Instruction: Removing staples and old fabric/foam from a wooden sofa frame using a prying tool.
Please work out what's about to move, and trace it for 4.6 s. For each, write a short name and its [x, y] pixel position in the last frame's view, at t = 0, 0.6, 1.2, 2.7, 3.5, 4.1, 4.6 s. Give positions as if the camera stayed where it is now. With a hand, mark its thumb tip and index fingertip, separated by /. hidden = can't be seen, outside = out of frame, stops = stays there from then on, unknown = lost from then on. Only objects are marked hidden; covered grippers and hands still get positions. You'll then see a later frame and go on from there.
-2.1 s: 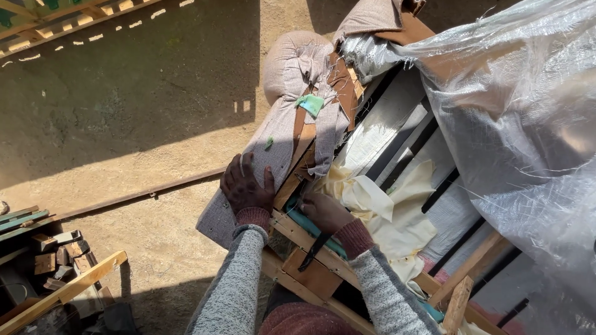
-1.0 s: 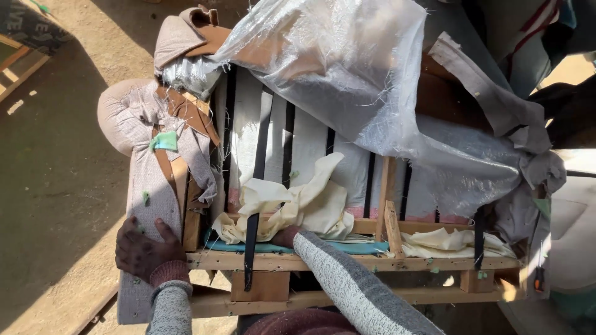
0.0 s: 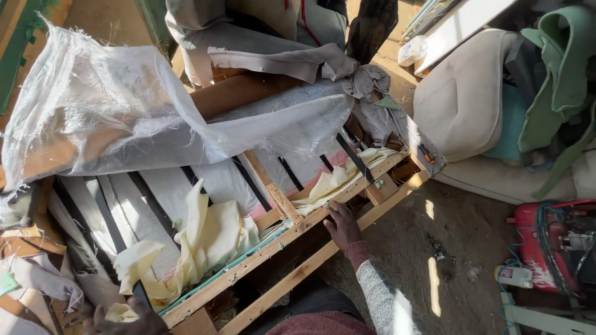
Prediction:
cream fabric piece, smaller: [340, 179] [340, 179] [340, 179] [337, 178] [344, 167] [347, 169] [349, 169]
left hand: [130, 297]/[103, 309] [321, 209]/[310, 210] [335, 200]/[321, 208] [329, 195]/[322, 205] [327, 194]/[323, 200] [327, 200]/[320, 198] [319, 198]/[317, 207]
right hand: [324, 220]/[327, 207] [350, 236]/[339, 223] [444, 207]/[436, 204] [338, 184]/[347, 187] [341, 193]/[330, 187] [336, 194]/[336, 187] [327, 194]/[331, 197]

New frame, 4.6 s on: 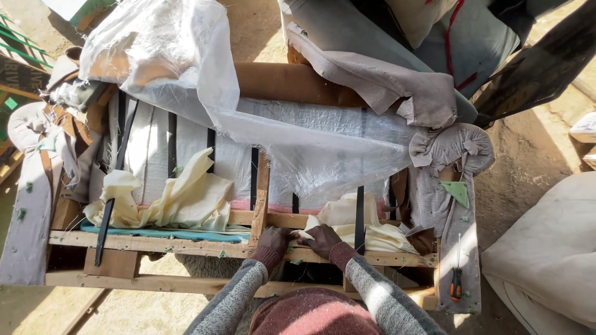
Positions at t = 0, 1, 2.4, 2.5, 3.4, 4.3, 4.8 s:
screwdriver with orange and black handle: [457, 274] [457, 274] [457, 274] [457, 274] [468, 239] [326, 249] [318, 253]
cream fabric piece, smaller: [352, 228] [356, 233] [332, 228] [332, 227] stops
left hand: [296, 234]/[291, 240] [299, 237]/[291, 239] [298, 202]/[290, 200] [289, 205]/[280, 198] [280, 227]/[267, 233] [273, 242]/[278, 247] [269, 248]/[282, 245]
right hand: [299, 239]/[304, 244] [297, 239]/[306, 246] [307, 207]/[315, 219] [309, 207]/[318, 220] [447, 239]/[460, 235] [323, 250]/[322, 250] [317, 252]/[321, 261]

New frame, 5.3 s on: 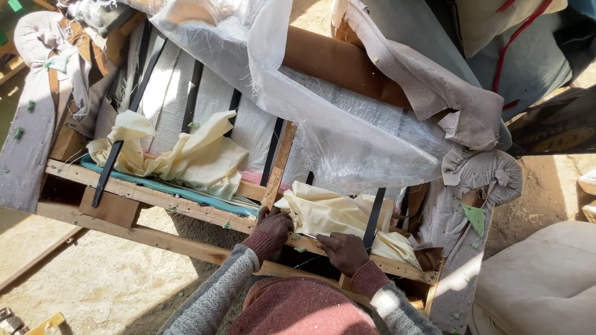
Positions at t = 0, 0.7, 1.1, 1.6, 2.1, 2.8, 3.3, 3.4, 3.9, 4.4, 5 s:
screwdriver with orange and black handle: [324, 242] [323, 242] [318, 240] [316, 240] [306, 234] [330, 220] [333, 244] [328, 242] [325, 236] [321, 230] [326, 214]
left hand: [282, 225]/[279, 211] [288, 219]/[290, 228] [287, 216]/[305, 203] [290, 228]/[294, 219] [302, 217]/[295, 213] [296, 226]/[300, 212] [291, 226]/[297, 224] [294, 226]/[291, 224] [295, 221]/[293, 219] stops
right hand: [320, 245]/[316, 239] [319, 240]/[312, 236] [313, 242]/[308, 241] [308, 240]/[307, 237] [293, 230]/[300, 234] [327, 221]/[331, 220] [330, 247]/[335, 248] [324, 246]/[328, 244] [317, 236]/[322, 236] [312, 231]/[318, 234] [331, 219]/[328, 212]

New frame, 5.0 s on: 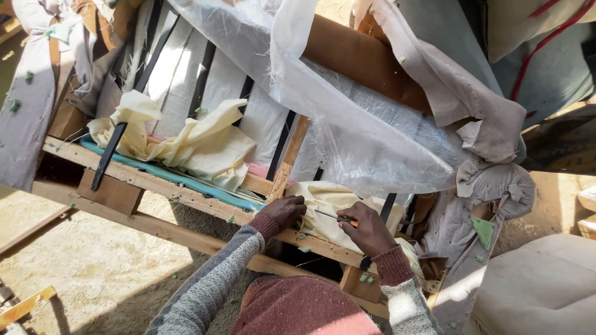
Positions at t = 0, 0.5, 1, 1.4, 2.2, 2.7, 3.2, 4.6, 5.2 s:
screwdriver with orange and black handle: [339, 219] [331, 235] [324, 228] [328, 233] [321, 231] [326, 234] [345, 245] [324, 214] [315, 214]
left hand: [303, 218]/[300, 215] [304, 223]/[299, 224] [301, 220]/[300, 221] [298, 217]/[298, 222] [302, 212]/[300, 211] [306, 221]/[306, 218] [311, 234]/[308, 229] [298, 223]/[298, 216] [300, 213]/[300, 210]
right hand: [342, 223]/[339, 215] [329, 233]/[328, 230] [317, 225]/[319, 225] [325, 229]/[323, 230] [316, 230]/[317, 226] [319, 236]/[322, 234] [339, 241]/[340, 240] [314, 211]/[319, 223] [308, 216]/[310, 217]

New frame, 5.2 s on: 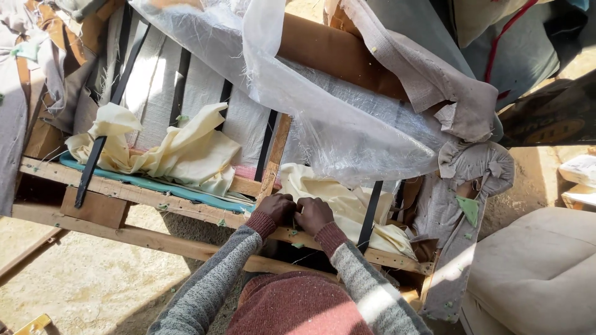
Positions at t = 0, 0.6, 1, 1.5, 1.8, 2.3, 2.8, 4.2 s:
screwdriver with orange and black handle: [303, 209] [335, 228] [360, 242] [359, 241] [338, 235] [330, 204] [370, 231] [375, 243]
left hand: [290, 211]/[290, 208] [293, 203]/[290, 199] [307, 223]/[311, 215] [328, 228]/[322, 227] [331, 223]/[324, 224] [322, 207]/[323, 207] [338, 230]/[336, 220] [343, 240]/[339, 240]
right hand: [296, 212]/[299, 213] [296, 200]/[298, 200] [356, 237]/[355, 240] [352, 237]/[352, 238] [330, 233]/[335, 237] [329, 190]/[336, 198] [360, 230]/[365, 228] [369, 242]/[374, 241]

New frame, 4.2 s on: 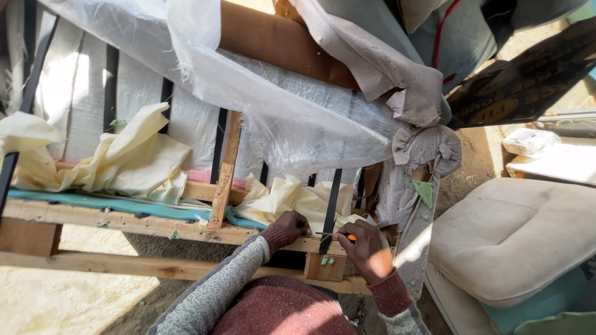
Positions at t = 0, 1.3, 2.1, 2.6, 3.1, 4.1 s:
screwdriver with orange and black handle: [341, 235] [340, 233] [415, 254] [412, 248] stops
cream fabric piece, smaller: [303, 205] [300, 203] [311, 210] [307, 203] [306, 206] [315, 205]
left hand: [311, 234]/[307, 234] [302, 201]/[299, 205] [314, 226]/[304, 206] [311, 221]/[304, 215] [306, 192]/[299, 197] [314, 180]/[304, 184]
right hand: [334, 235]/[340, 234] [332, 232]/[336, 236] [411, 258]/[421, 253] [337, 217]/[331, 212] [299, 207]/[300, 195] [310, 189]/[305, 188]

